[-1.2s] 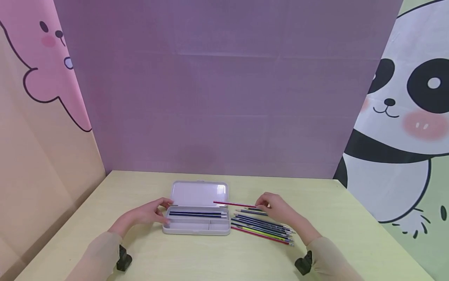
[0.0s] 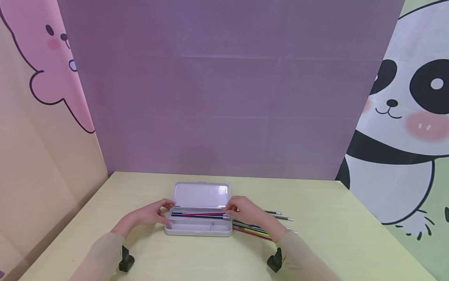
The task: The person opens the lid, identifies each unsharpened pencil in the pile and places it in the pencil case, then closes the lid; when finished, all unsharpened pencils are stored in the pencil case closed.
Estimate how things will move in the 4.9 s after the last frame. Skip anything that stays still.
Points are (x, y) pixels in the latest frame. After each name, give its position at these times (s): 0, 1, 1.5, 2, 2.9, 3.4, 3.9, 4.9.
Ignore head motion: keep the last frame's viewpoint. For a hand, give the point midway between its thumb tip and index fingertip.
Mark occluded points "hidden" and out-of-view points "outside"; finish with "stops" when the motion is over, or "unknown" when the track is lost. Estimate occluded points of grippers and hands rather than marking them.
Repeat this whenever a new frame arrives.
red unsharpened pencil: (206, 214) (197, 218) stops
right hand: (235, 210) (223, 215) (223, 214) (225, 208) (240, 207) (251, 209) (263, 214) (280, 222)

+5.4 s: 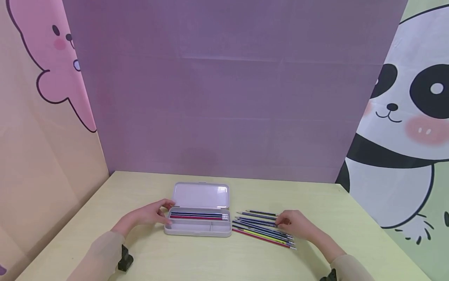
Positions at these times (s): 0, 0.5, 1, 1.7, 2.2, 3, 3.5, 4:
dark blue unsharpened pencil: hidden (262, 224) (262, 224) (263, 222) (261, 219) (247, 213) (234, 212) (216, 214)
right hand: (283, 223) (286, 226) (286, 226) (287, 225) (284, 220) (268, 213) (255, 212) (240, 212)

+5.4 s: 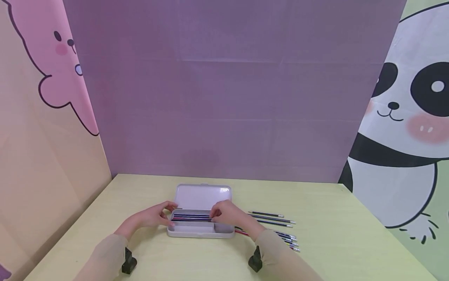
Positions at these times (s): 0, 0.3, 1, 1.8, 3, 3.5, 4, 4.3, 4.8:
dark blue unsharpened pencil: hidden hidden hidden hidden (263, 229) (263, 228) (262, 227) (262, 224) (256, 214)
right hand: (221, 217) (221, 217) (227, 210) (251, 210) (274, 226) (279, 228) (281, 228) (282, 225) (275, 215)

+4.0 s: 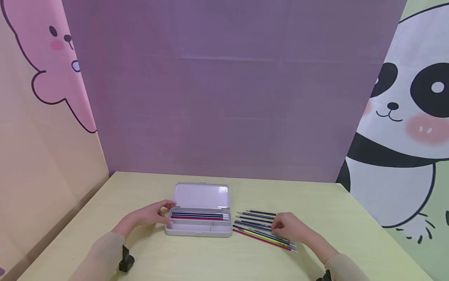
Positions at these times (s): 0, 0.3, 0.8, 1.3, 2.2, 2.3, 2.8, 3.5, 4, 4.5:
dark blue unsharpened pencil: (260, 226) (260, 223) (254, 213) (238, 207) (207, 208) (202, 209) (197, 213) stops
right hand: (279, 228) (280, 224) (273, 214) (258, 207) (231, 207) (227, 208) (218, 211) (216, 214) (216, 214) (218, 210)

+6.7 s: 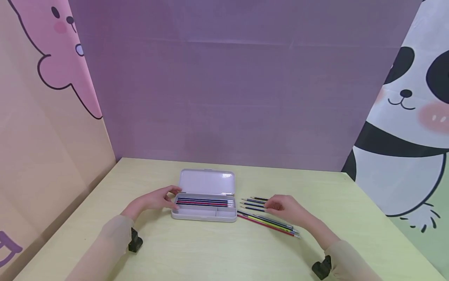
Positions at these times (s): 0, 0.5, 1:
right hand: (272, 208) (276, 217) (280, 220)

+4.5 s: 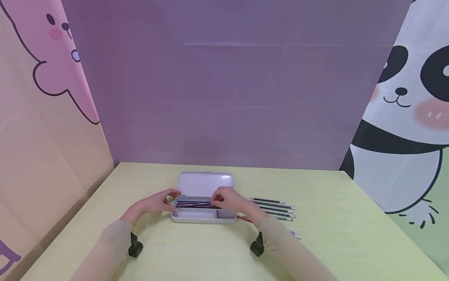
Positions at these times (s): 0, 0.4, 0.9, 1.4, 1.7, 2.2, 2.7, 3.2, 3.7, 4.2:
right hand: (221, 201) (219, 204) (221, 203) (228, 201) (236, 200) (248, 201) (260, 206) (272, 216) (280, 225) (283, 227)

